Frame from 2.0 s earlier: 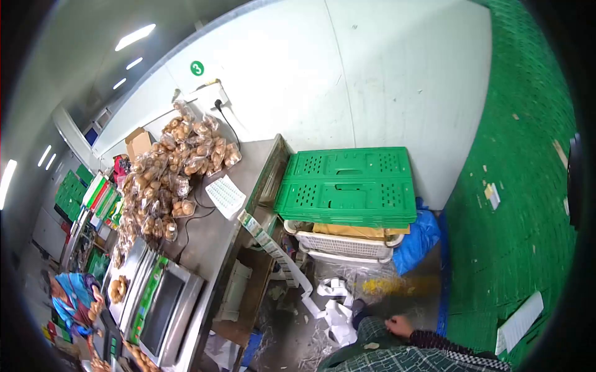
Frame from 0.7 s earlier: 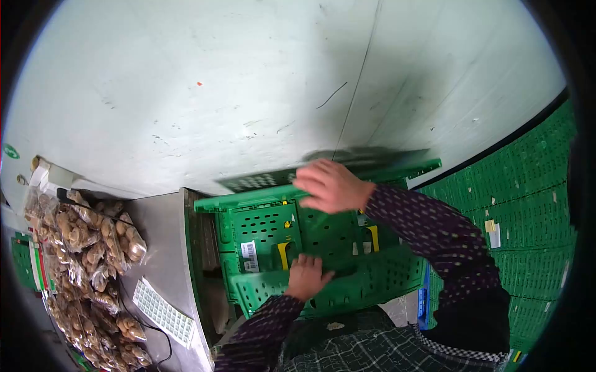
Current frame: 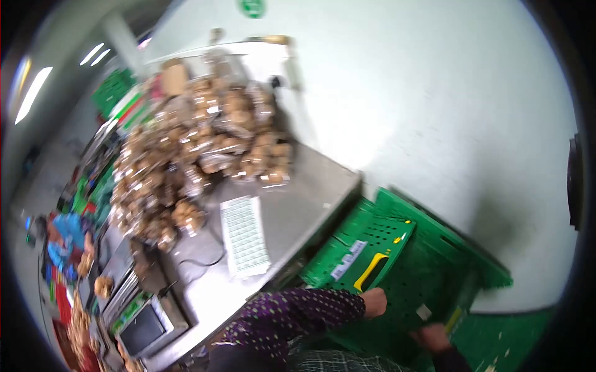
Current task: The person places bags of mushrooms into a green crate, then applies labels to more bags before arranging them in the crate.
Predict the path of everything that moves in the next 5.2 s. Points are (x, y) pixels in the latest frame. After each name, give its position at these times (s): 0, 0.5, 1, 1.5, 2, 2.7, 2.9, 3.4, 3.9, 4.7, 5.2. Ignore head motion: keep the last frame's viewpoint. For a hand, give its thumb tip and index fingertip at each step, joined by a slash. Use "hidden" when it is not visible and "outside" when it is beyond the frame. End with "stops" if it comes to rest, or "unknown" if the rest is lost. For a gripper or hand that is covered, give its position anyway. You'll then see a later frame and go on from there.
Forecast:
green folding crate: (410, 279) (394, 281) (383, 264) stops
bag of mushrooms: (275, 173) (275, 173) (275, 173) (267, 181) (364, 232) stops
bag of mushrooms: (188, 216) (188, 216) (188, 218) (197, 220) (243, 237) (389, 252) (385, 245) hidden hidden hidden hidden
bag of mushrooms: hidden (260, 159) (260, 159) (260, 159) (260, 159) (260, 159) (260, 159) (270, 187) (389, 237) (409, 266) (409, 266)
bag of mushrooms: hidden (239, 117) (239, 117) (239, 117) (239, 117) (239, 117) (239, 117) (236, 111) (236, 177) (419, 276) hidden
left hand: (368, 306)/(366, 306) (328, 268)/(329, 263) (199, 225)/(196, 229) (188, 212)/(188, 216) (230, 236)/(234, 228) (308, 227)/(297, 214) (250, 192)/(239, 189) (242, 115)/(230, 121) (215, 185)/(227, 182) (342, 262)/(341, 243) (209, 160)/(209, 169)
right hand: (414, 336)/(424, 335) (456, 330)/(464, 332) (350, 252)/(356, 249) (266, 169)/(274, 177) (361, 236)/(368, 234) (391, 250)/(400, 249) (384, 225)/(397, 219) (265, 178)/(279, 173) (394, 242)/(410, 228) (429, 268)/(439, 261) (314, 190)/(316, 186)

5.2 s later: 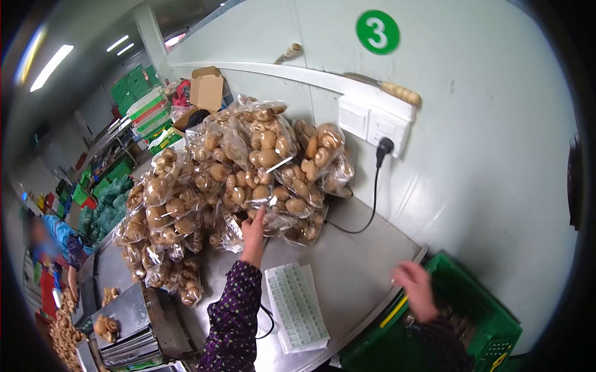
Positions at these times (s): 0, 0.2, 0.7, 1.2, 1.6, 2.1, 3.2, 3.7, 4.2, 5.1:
bag of mushrooms: (303, 226) (303, 226) (324, 236) (502, 330) (482, 346) (476, 352) stops
bag of mushrooms: (275, 223) (277, 226) (287, 248) (401, 320) (422, 365) (402, 362) (386, 359) (392, 356) (382, 344) (382, 344)
bag of mushrooms: hidden hidden hidden (361, 274) (361, 274) (361, 274) (361, 274) (361, 274) (361, 274) (349, 275)
bag of mushrooms: (323, 149) (323, 149) (323, 149) (323, 149) (323, 149) (323, 149) (323, 149) (323, 149) (323, 149) (322, 253)
left hand: (263, 212)/(256, 219) (264, 208)/(254, 215) (297, 254)/(272, 240) (394, 335)/(390, 297) (404, 371)/(431, 358) (394, 370)/(418, 361) (390, 346)/(383, 338) (373, 334)/(369, 325) (339, 291)/(327, 273) (319, 261)/(303, 258)
right hand: (401, 274)/(401, 267) (316, 223)/(317, 225) (343, 244)/(353, 235) (521, 327)/(522, 321) (470, 346)/(485, 333) (451, 362)/(476, 340) (397, 365)/(406, 355) (392, 362)/(398, 351) (398, 342)/(402, 344) (359, 283)/(366, 263)

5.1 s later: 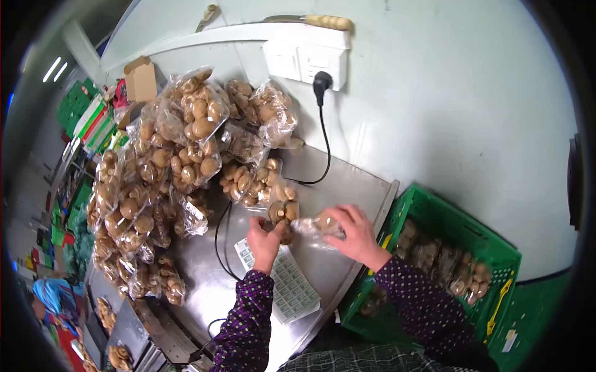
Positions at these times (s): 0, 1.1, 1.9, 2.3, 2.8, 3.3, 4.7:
bag of mushrooms: (319, 229) (447, 313) hidden hidden hidden hidden hidden
bag of mushrooms: (282, 212) (402, 303) hidden hidden hidden hidden hidden
bag of mushrooms: hidden hidden (192, 218) (192, 218) (187, 221) (184, 267) (208, 295)
bag of mushrooms: hidden hidden hidden hidden (147, 281) (153, 281) (164, 296)
left hand: (283, 221)/(267, 222) (400, 307)/(391, 298) (408, 304)/(400, 298) (170, 294)/(164, 303) (163, 282)/(160, 282) (159, 282)/(162, 280) (170, 314)/(173, 307)
right hand: (331, 235)/(332, 212) (444, 339)/(449, 327) (426, 309)/(428, 301) (337, 254)/(341, 242) (196, 233)/(199, 220) (190, 273)/(196, 247) (207, 294)/(205, 288)

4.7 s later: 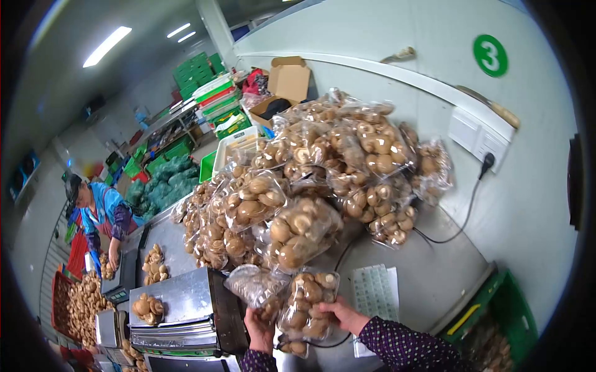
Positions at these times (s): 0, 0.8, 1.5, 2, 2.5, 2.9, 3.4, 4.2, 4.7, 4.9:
sheet of labels: (375, 298) (375, 298) (375, 298) (375, 298) (375, 298) (375, 298) (385, 323) (468, 291) stops
bag of mushrooms: (309, 305) hidden outside outside hidden hidden hidden hidden hidden hidden
bag of mushrooms: (256, 286) (471, 345) hidden hidden hidden hidden hidden hidden hidden hidden
bag of mushrooms: (293, 344) (293, 344) (293, 344) (293, 344) (293, 344) (309, 327) (299, 333) (304, 330) stops
bag of mushrooms: hidden hidden hidden (345, 282) (345, 282) (345, 282) (345, 282) (360, 284) (353, 288) (353, 288)
left hand: (254, 305)/(259, 300) (468, 370)/(463, 326) unknown

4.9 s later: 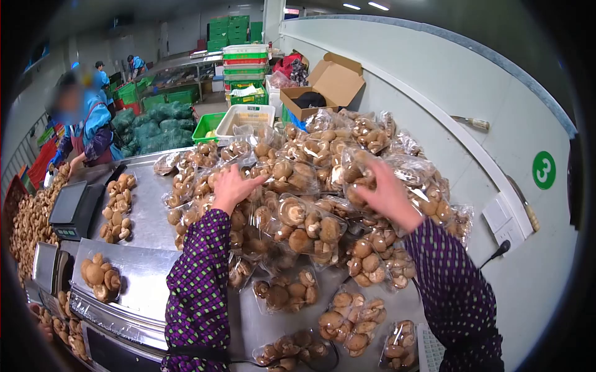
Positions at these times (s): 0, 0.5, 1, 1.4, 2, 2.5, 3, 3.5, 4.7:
bag of mushrooms: hidden (292, 187) (298, 173) (299, 179) (365, 198) (363, 209) (363, 209) (363, 209) hidden
bag of mushrooms: hidden hidden hidden hidden (266, 140) (266, 140) (245, 161) (291, 179) hidden
left hand: (264, 179)/(237, 169) (283, 213)/(270, 202) (282, 148)/(261, 152) (276, 157)/(251, 147) (328, 204)/(337, 176) (267, 157)/(249, 133) (249, 173)/(234, 158) (282, 199)/(273, 170) (303, 156)/(293, 152)
right hand: (356, 190)/(368, 163) (328, 204)/(332, 182) (336, 149)/(342, 131) (330, 141)/(326, 135) (411, 187)/(405, 162) (377, 147)/(376, 132) (262, 144)/(266, 132) (399, 164)/(390, 153) (306, 163)/(322, 163)

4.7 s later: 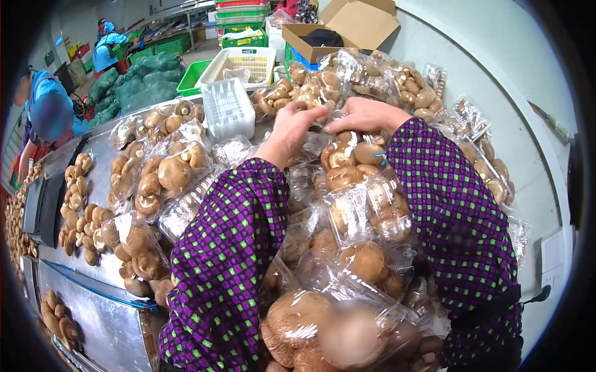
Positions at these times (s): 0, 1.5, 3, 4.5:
bag of mushrooms: (319, 91) (318, 87) (256, 192) hidden
left hand: (322, 116)/(302, 106) (281, 80)/(274, 82) (246, 204)/(213, 190) outside
right hand: (327, 130)/(353, 130) (473, 100)/(476, 81) (370, 148)/(365, 122) (506, 335)/(524, 311)

